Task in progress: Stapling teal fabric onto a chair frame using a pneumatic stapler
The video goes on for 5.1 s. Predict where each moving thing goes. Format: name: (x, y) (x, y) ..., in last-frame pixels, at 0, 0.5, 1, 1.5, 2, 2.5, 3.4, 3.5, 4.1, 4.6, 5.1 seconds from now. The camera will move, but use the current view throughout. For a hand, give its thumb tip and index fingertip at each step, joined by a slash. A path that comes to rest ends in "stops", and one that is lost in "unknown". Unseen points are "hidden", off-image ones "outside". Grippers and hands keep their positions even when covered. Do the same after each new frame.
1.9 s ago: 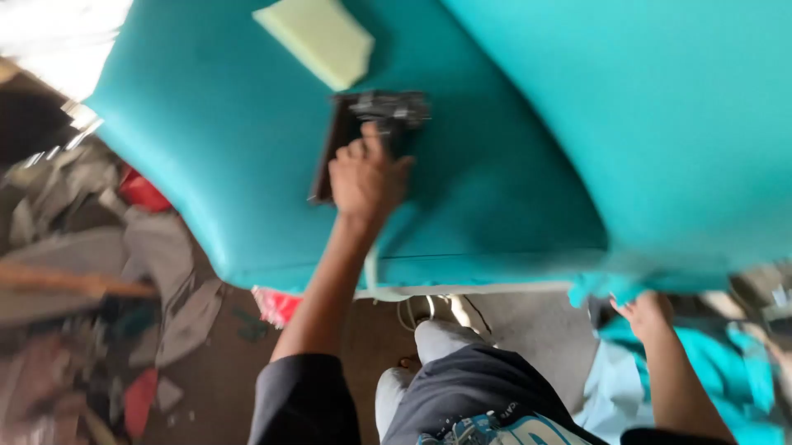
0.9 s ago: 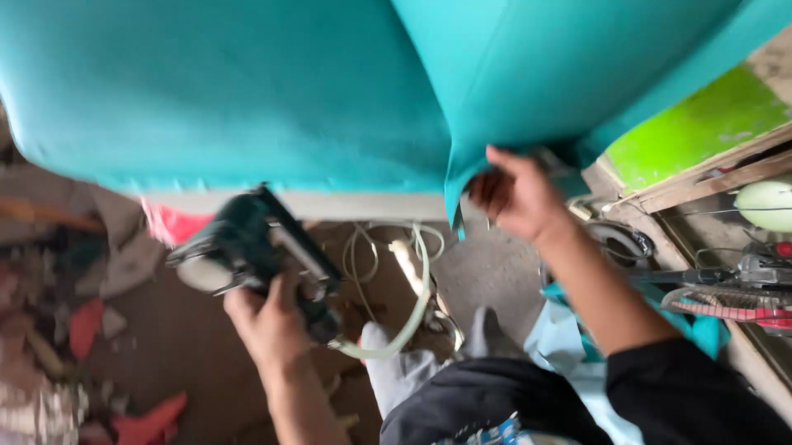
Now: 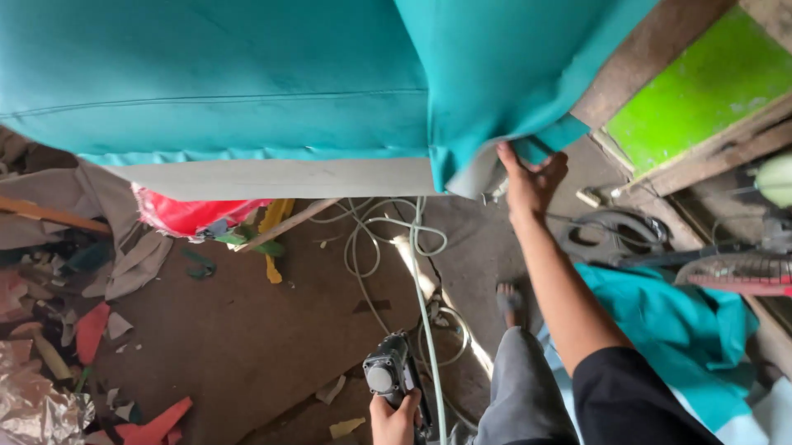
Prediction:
black pneumatic stapler with air hose: (394, 377) (420, 355) (447, 334) (456, 316) (453, 310) (478, 235) (502, 206) (504, 205) (472, 202) (438, 207) (494, 214)
teal backrest upholstery fabric: (514, 80) (460, 72) (480, 95) (493, 104) (483, 112) (496, 104) (516, 102) (518, 101) (519, 101) (460, 94) (459, 99)
left hand: (416, 389)/(410, 399) (440, 371)/(438, 391) (467, 345)/(470, 373) (480, 330)/(481, 353) (474, 320)/(474, 335) (508, 250)/(508, 266) (513, 220)/(501, 207) (512, 219)/(503, 210) (485, 223)/(478, 216) (464, 225)/(463, 239) (492, 223)/(490, 238)
right hand: (506, 147)/(539, 158) (509, 156)/(505, 157) (526, 166)/(546, 149) (500, 152)/(503, 156) (510, 161)/(528, 149) (497, 163)/(529, 145) (516, 148)/(538, 130) (516, 147)/(539, 130) (513, 154)/(533, 144) (505, 179)/(518, 175) (530, 152)/(536, 172)

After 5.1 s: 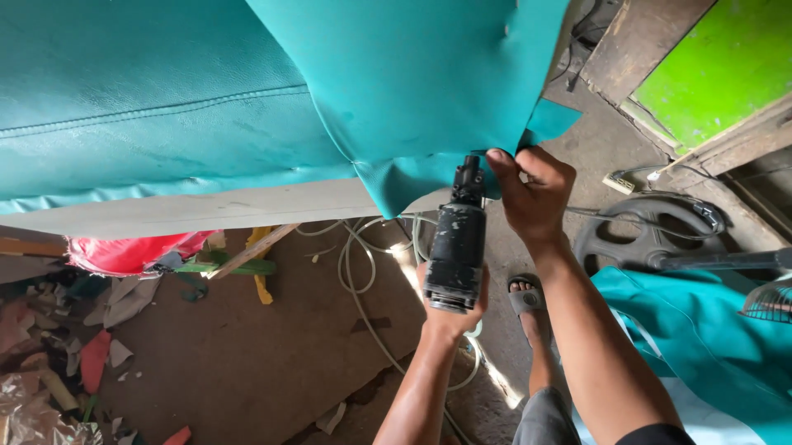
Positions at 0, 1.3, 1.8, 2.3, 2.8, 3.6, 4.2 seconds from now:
black pneumatic stapler with air hose: (457, 241) (341, 290) (416, 253) (434, 217) (435, 218) (420, 264) (379, 242)
teal backrest upholstery fabric: (415, 87) outside (366, 0) (375, 7) outside outside outside
left hand: (455, 253)/(453, 274) (372, 303)/(369, 303) (403, 276)/(425, 231) (431, 247)/(440, 204) (434, 240)/(432, 213) (423, 285)/(413, 253) (373, 287)/(375, 219)
right hand: (494, 154)/(508, 181) (421, 193)/(431, 162) (475, 134)/(498, 110) (493, 137)/(513, 157) (498, 128)/(525, 149) (480, 151)/(509, 115) (472, 85)/(517, 102)

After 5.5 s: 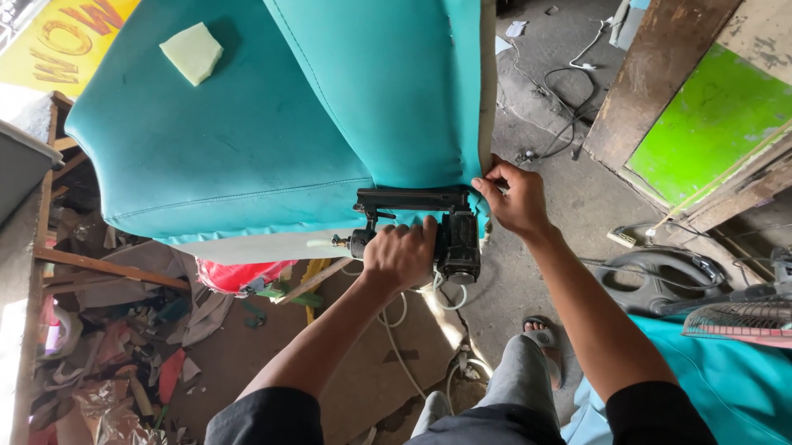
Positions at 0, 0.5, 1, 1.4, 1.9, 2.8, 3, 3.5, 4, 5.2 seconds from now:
black pneumatic stapler with air hose: (431, 227) (420, 239) (368, 226) (375, 200) (390, 163) (406, 178) (410, 175) (409, 171) (410, 191) hidden
teal backrest upholstery fabric: (396, 93) (389, 81) (380, 51) (377, 41) (374, 20) (370, 24) (371, 21) (368, 28) (371, 41) (405, 23)
left hand: (428, 245)/(427, 226) (417, 254)/(417, 233) (362, 256)/(366, 222) (368, 237)/(371, 193) (381, 181)/(387, 160) (408, 191)/(401, 175) (413, 192)/(404, 175) (411, 188)/(403, 173) (412, 203)/(409, 189) unknown
right hand: (477, 182)/(487, 185) (460, 168)/(479, 161) (450, 113)/(485, 108) (450, 113)/(475, 128) (454, 104)/(478, 119) (472, 113)/(478, 121) (471, 115)/(479, 124) (474, 122)/(480, 124) (466, 136)/(482, 139) (479, 73)/(523, 19)

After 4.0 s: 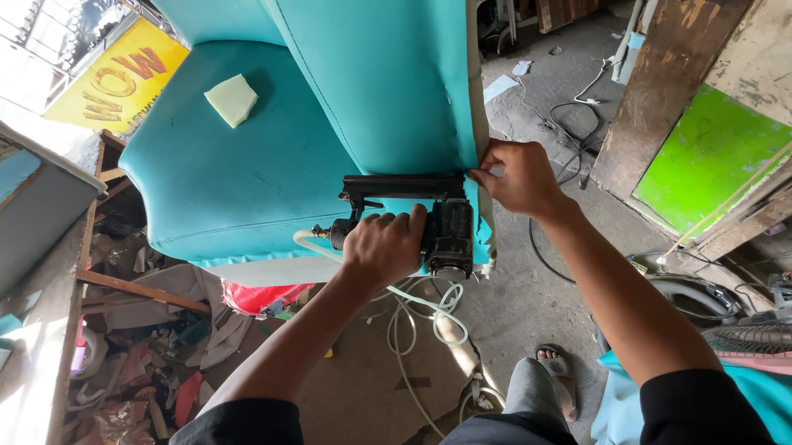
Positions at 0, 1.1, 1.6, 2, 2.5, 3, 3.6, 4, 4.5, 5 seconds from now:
black pneumatic stapler with air hose: (418, 219) hidden hidden hidden (298, 192) (332, 75) (376, 47) (380, 99) (393, 103) (345, 124)
teal backrest upholstery fabric: (386, 96) (414, 83) (381, 35) (382, 21) outside outside outside outside outside outside
right hand: (468, 172)/(481, 174) (475, 122)/(510, 80) (434, 13)/outside outside (388, 18)/outside (461, 4)/(470, 16) outside/(487, 19) outside/(504, 13) (473, 10)/(501, 19) (455, 80)/(474, 39)

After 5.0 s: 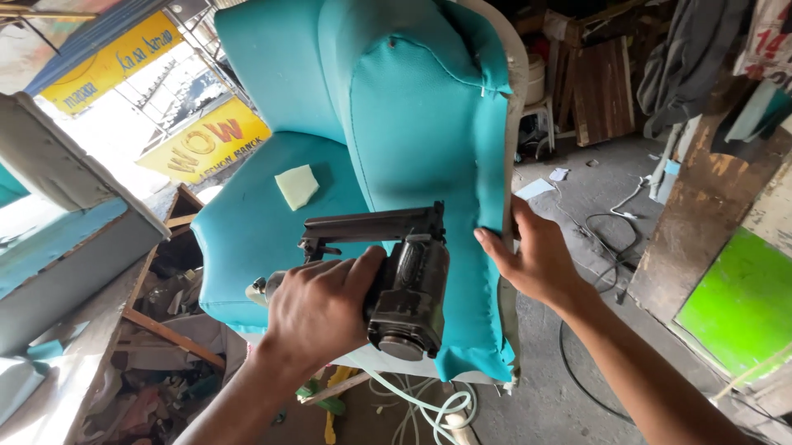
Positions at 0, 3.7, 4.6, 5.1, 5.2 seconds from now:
black pneumatic stapler with air hose: (384, 274) (342, 280) (430, 288) (410, 275) (407, 251)
left hand: (368, 288)/(380, 259) (346, 303)/(343, 276) (431, 302)/(428, 267) (402, 279)/(408, 254) (393, 256)/(402, 227)
right hand: (480, 237)/(500, 205) (476, 230)/(485, 231) (495, 245)/(506, 246) (507, 210)/(527, 190) (483, 177)/(514, 162)

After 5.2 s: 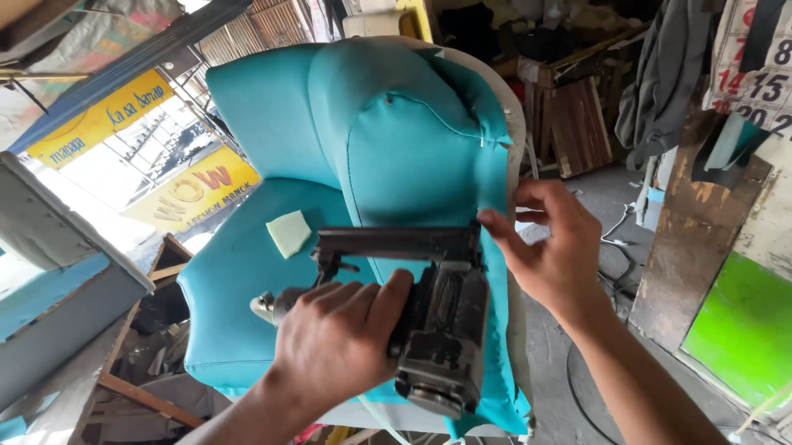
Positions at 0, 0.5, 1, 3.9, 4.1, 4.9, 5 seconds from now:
black pneumatic stapler with air hose: (411, 304) (414, 258) (417, 255) hidden outside (133, 392) (129, 397)
teal backrest upholstery fabric: (421, 198) (422, 164) (419, 161) hidden hidden hidden hidden
left hand: (396, 309)/(405, 278) (394, 273)/(403, 235) (397, 264)/(398, 240) unknown
right hand: (484, 222)/(514, 204) (495, 199)/(517, 222) (492, 199)/(515, 221) (193, 308)/(214, 277) (189, 306)/(210, 276) (220, 330)/(236, 336) (214, 328)/(225, 330)

